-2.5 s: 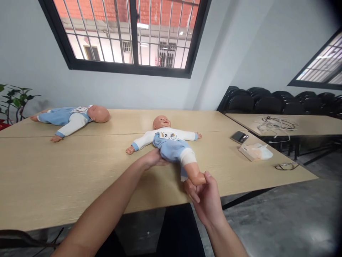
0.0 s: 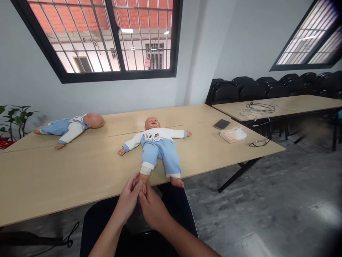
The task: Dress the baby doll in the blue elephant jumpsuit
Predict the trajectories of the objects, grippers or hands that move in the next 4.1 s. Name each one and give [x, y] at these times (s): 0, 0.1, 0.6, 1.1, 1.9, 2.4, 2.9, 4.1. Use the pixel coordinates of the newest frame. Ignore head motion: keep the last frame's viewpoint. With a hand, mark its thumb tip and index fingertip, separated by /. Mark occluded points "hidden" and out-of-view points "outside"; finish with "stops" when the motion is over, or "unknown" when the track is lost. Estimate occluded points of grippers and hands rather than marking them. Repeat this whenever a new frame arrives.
baby doll: [156, 144] [156, 145] [156, 145] [156, 144] [146, 144] [143, 146] [148, 147] [153, 150]
blue elephant jumpsuit: [158, 150] [158, 150] [158, 150] [158, 150] [144, 149] [141, 149] [147, 149] [152, 155]
left hand: [143, 181]/[142, 173] [143, 180]/[142, 172] [138, 181]/[136, 176] [159, 184]/[162, 177] [132, 169]/[132, 165] [114, 163]/[118, 163] [117, 172]/[120, 173] [180, 193]/[177, 184]
right hand: [140, 193]/[139, 180] [141, 201]/[140, 187] [171, 184]/[173, 177] [173, 176]/[168, 173] [154, 149]/[157, 149] [155, 157]/[156, 155] [167, 145]/[165, 146] [169, 155]/[169, 150]

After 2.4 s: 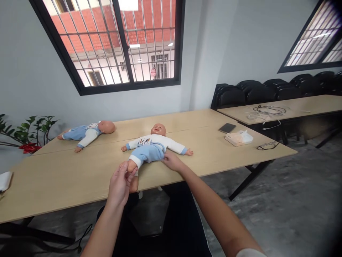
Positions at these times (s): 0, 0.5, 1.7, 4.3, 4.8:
baby doll: [151, 148] [155, 149] [159, 152] [160, 146] [160, 149]
blue elephant jumpsuit: [149, 151] [155, 152] [159, 156] hidden hidden
left hand: [127, 162]/[130, 163] [130, 169]/[132, 171] [186, 193]/[183, 184] [162, 163]/[169, 161] [167, 169]/[174, 169]
right hand: [161, 159]/[162, 157] [172, 148]/[171, 149] [175, 157]/[175, 153] unknown

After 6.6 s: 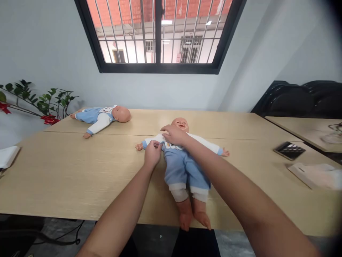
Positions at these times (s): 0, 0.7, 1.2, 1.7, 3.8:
baby doll: [181, 156] [185, 156] [190, 158] [190, 161] [191, 166]
blue elephant jumpsuit: [183, 164] [185, 164] [187, 164] [186, 168] [184, 174]
right hand: [165, 135]/[161, 132] [163, 137]/[161, 124] [181, 132]/[170, 127] [179, 141]/[169, 142] [164, 142]/[174, 146]

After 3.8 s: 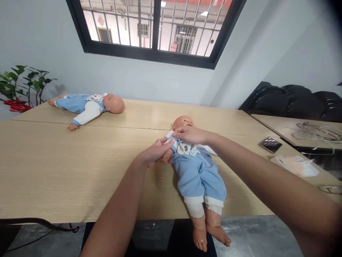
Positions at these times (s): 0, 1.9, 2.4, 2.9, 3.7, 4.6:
baby doll: [192, 160] [193, 163] [181, 154] [177, 155] [189, 154] [190, 156]
blue elephant jumpsuit: [196, 171] hidden [188, 167] [188, 167] [195, 165] [196, 168]

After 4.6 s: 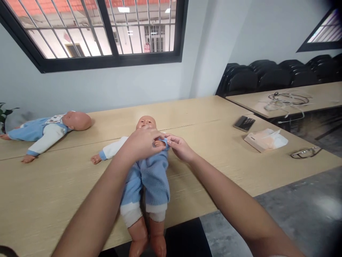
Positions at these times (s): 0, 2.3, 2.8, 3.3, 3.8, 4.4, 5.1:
baby doll: [148, 158] [155, 158] [152, 156] [153, 157] [156, 159] [156, 157] [156, 155]
blue elephant jumpsuit: [148, 173] [155, 171] [153, 170] [155, 169] [158, 170] [159, 170] [155, 169]
left hand: [163, 145]/[162, 142] [154, 131]/[156, 129] [149, 123]/[151, 123] [155, 130]/[156, 132] [190, 159]/[191, 155] [163, 142]/[164, 137] [133, 151]/[131, 142]
right hand: [167, 141]/[165, 145] [171, 133]/[168, 136] [172, 150]/[170, 150] [169, 146]/[170, 148] [178, 134]/[176, 148] [180, 141]/[177, 143] [180, 137]/[177, 135]

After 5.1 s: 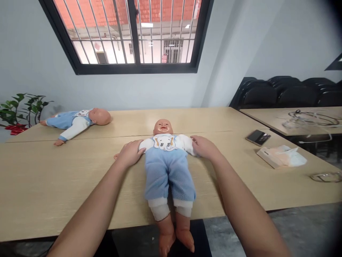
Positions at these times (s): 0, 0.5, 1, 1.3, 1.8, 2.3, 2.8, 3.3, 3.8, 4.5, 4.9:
baby doll: [167, 156] [167, 156] [164, 157] [164, 157] [164, 158] [163, 159] [163, 161] [164, 162] [165, 162] stops
left hand: [146, 148]/[145, 140] [140, 146]/[142, 138] [144, 179]/[143, 180] [143, 204]/[143, 198] [148, 203]/[147, 202] [142, 203]/[143, 205] [147, 215]/[147, 216] [154, 206]/[154, 208] [143, 218]/[143, 229] [139, 224]/[144, 224] outside
right hand: [191, 142]/[188, 140] [180, 144]/[178, 137] [184, 161]/[178, 157] outside/[160, 239] [163, 234]/[160, 219] [162, 237]/[163, 226] [161, 239]/[168, 224] [160, 240]/[168, 223] [156, 242]/[162, 228] [150, 239]/[149, 230] [185, 235]/[182, 222]

